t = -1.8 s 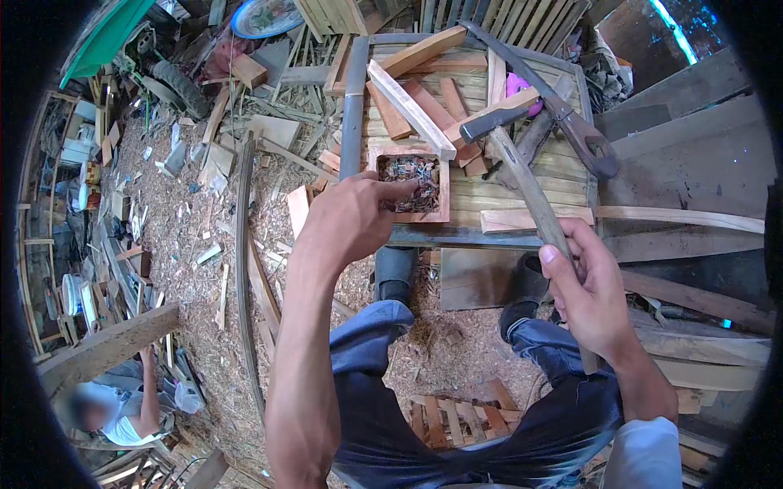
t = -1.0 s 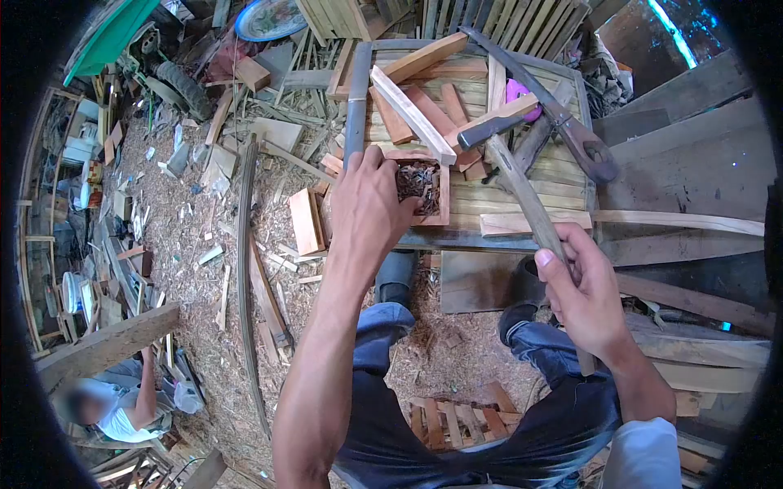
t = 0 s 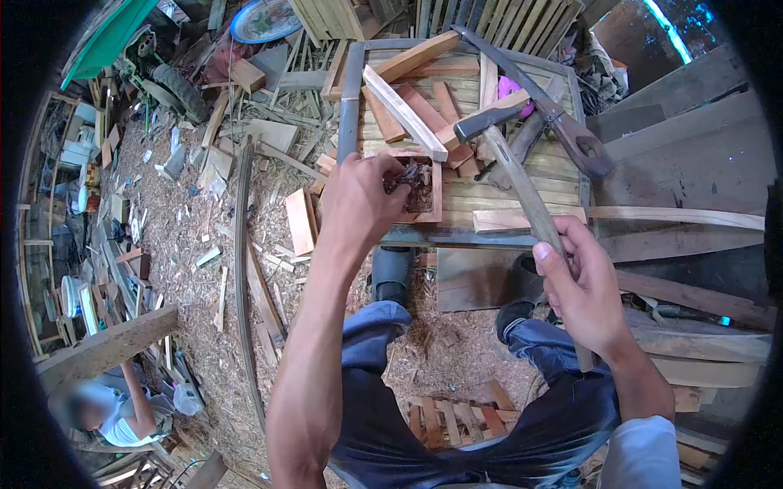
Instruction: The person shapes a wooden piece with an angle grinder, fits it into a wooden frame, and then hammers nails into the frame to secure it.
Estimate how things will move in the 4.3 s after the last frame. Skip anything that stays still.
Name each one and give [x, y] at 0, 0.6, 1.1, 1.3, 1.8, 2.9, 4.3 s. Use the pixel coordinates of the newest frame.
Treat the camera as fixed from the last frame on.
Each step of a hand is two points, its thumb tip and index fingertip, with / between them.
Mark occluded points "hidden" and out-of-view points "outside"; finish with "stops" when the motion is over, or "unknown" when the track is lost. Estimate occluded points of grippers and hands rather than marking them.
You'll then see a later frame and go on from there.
left hand: [398, 188]/[394, 173] [382, 177]/[385, 163] [381, 201]/[366, 195] [409, 208]/[376, 198] [393, 188]/[383, 180] [374, 191]/[372, 189] [372, 209]/[382, 203]

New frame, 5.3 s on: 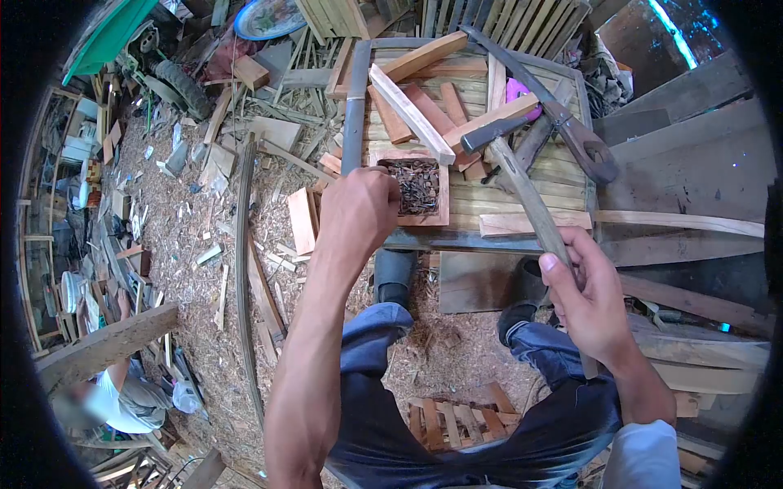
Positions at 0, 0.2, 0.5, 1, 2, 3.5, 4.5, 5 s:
wooden-handled hammer: [538, 214] [542, 215] [550, 217] [555, 218] [547, 217] stops
left hand: [389, 201]/[389, 197] [390, 196]/[389, 195] [392, 195]/[390, 193] [397, 203]/[393, 194] [393, 190]/[397, 167] [428, 189]/[414, 168] [383, 194]/[387, 179] [392, 177]/[385, 170]
right hand: [546, 260]/[544, 249] [551, 262]/[547, 250] [557, 263]/[553, 251] [563, 264]/[558, 252] [555, 265]/[552, 253] stops

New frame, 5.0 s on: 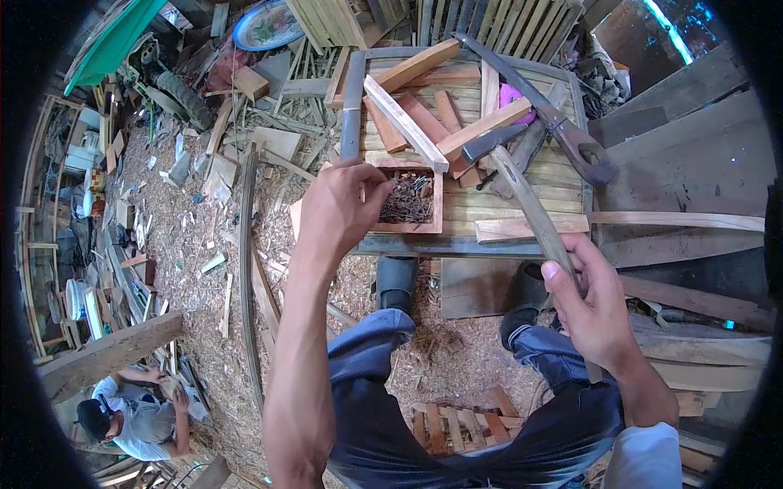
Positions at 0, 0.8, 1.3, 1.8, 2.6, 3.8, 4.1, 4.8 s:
wooden-handled hammer: [538, 221] [543, 220] [540, 221] [545, 222] [552, 223] [632, 288] [644, 307] [580, 300]
small metal nail: hidden hidden [401, 183] [404, 184] [424, 184] hidden hidden [535, 249]
left hand: [387, 187]/[380, 179] [391, 191]/[386, 183] [394, 196]/[389, 191] [394, 200]/[391, 186] [412, 193]/[407, 186] [537, 230]/[533, 225] [542, 257]/[544, 251] [533, 253]/[533, 245]

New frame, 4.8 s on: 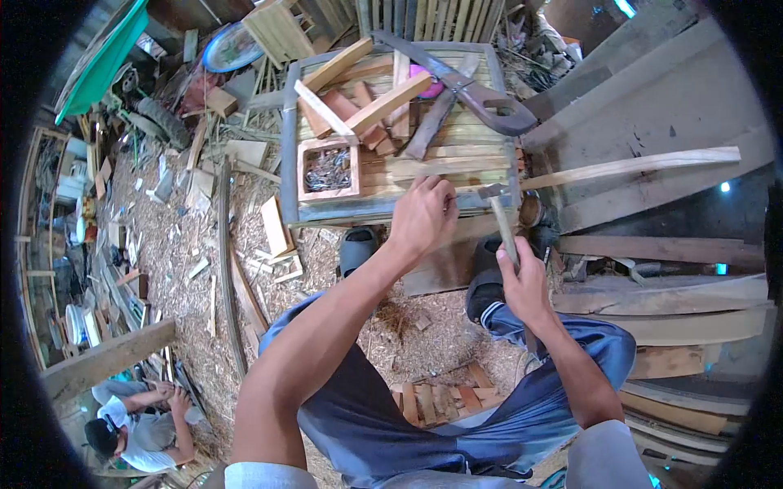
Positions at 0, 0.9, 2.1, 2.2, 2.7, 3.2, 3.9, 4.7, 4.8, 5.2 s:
wooden-handled hammer: [510, 244] [532, 249] [548, 239] stops
small metal nail: [451, 199] hidden [511, 192] stops
left hand: [450, 203]/[449, 196] [491, 201]/[491, 195] [505, 194]/[503, 189] [507, 195]/[504, 189] [509, 193]/[506, 189] [509, 195]/[505, 189] stops
right hand: [501, 253]/[505, 251] [526, 249]/[530, 247] [542, 239]/[545, 240] stops

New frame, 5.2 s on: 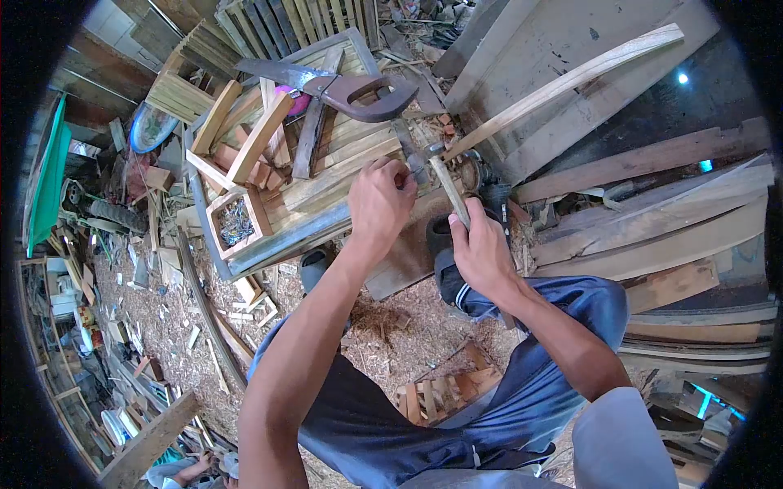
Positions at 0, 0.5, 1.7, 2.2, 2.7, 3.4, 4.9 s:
wooden-handled hammer: [461, 213] [454, 218] [456, 215] [455, 215] [455, 214] [472, 205] [432, 178]
small metal nail: [411, 174] [412, 174] hidden hidden hidden hidden [385, 175]
left hand: [409, 181]/[403, 180] [408, 181]/[404, 181] [409, 176]/[404, 176] [407, 180]/[402, 178] [406, 181]/[402, 179] [410, 177]/[401, 178] [380, 181]/[375, 177]
right hand: [453, 216]/[463, 212] [448, 222]/[458, 216] [453, 221]/[462, 215] [453, 223]/[463, 215] [453, 226]/[465, 219] [465, 211]/[474, 204] [413, 181]/[416, 174]

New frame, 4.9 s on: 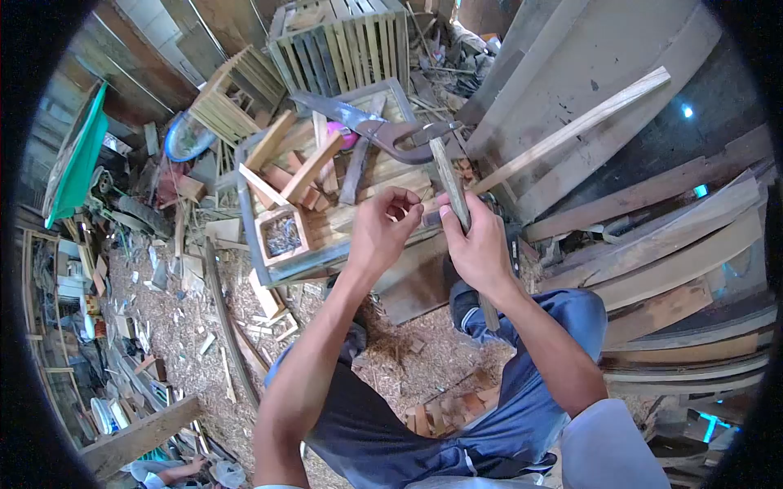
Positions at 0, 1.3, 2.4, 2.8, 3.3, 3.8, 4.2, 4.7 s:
wooden-handled hammer: [460, 208] [466, 188] [452, 200] [463, 212] [470, 213] [465, 206] [462, 207] [477, 206]
small metal nail: [423, 204] [387, 209] [422, 218] [436, 222] [445, 216] [441, 210] [437, 209] [435, 208]
left hand: [420, 209]/[414, 206] [382, 218]/[384, 206] [417, 228]/[412, 223] [434, 228]/[426, 223] [438, 217]/[432, 212] [435, 215]/[431, 210] [432, 211]/[427, 208] [428, 212]/[423, 209]
right hand: [446, 209]/[448, 204] [436, 195]/[436, 198] [422, 203]/[425, 201] [443, 209]/[439, 213] [453, 207]/[450, 211] [445, 200]/[447, 203] [444, 204]/[445, 207] [461, 203]/[463, 204]

